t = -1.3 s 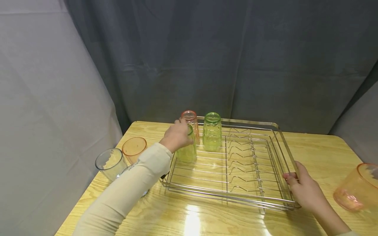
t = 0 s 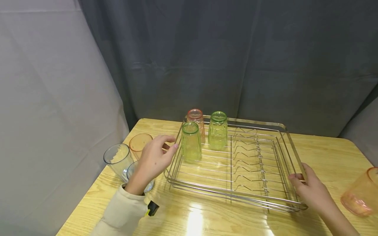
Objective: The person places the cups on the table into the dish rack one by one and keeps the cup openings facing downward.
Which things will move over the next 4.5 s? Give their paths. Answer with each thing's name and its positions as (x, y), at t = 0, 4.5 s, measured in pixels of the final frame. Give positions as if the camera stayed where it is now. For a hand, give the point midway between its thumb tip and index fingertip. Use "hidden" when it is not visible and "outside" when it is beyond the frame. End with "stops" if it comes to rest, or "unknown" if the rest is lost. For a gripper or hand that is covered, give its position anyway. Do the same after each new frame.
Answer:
left hand: (184, 141) (178, 150)

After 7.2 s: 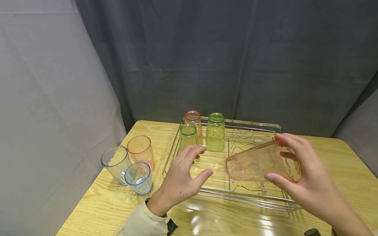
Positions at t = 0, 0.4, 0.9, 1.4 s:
tall translucent orange cup: (263, 163) (253, 166) (243, 167) (236, 163)
left hand: (214, 158) (232, 168) (225, 167) (220, 155)
right hand: (271, 156) (265, 157) (262, 160) (255, 160)

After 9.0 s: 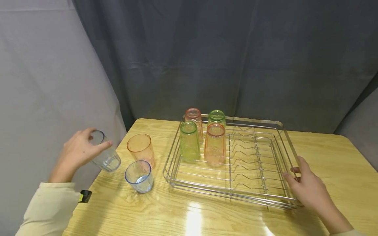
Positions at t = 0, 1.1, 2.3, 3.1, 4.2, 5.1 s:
tall translucent gray-blue cup: (105, 152) (137, 126) (168, 129) (184, 133) (218, 148) (232, 157)
left hand: (114, 134) (133, 107) (159, 113) (176, 120) (204, 131) (215, 143)
right hand: (294, 160) (294, 160) (293, 160) (294, 161) (278, 152) (251, 155)

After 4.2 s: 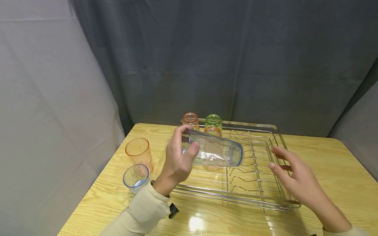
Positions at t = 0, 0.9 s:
tall translucent gray-blue cup: (214, 150) (228, 159)
left hand: (200, 134) (211, 145)
right hand: (273, 154) (246, 157)

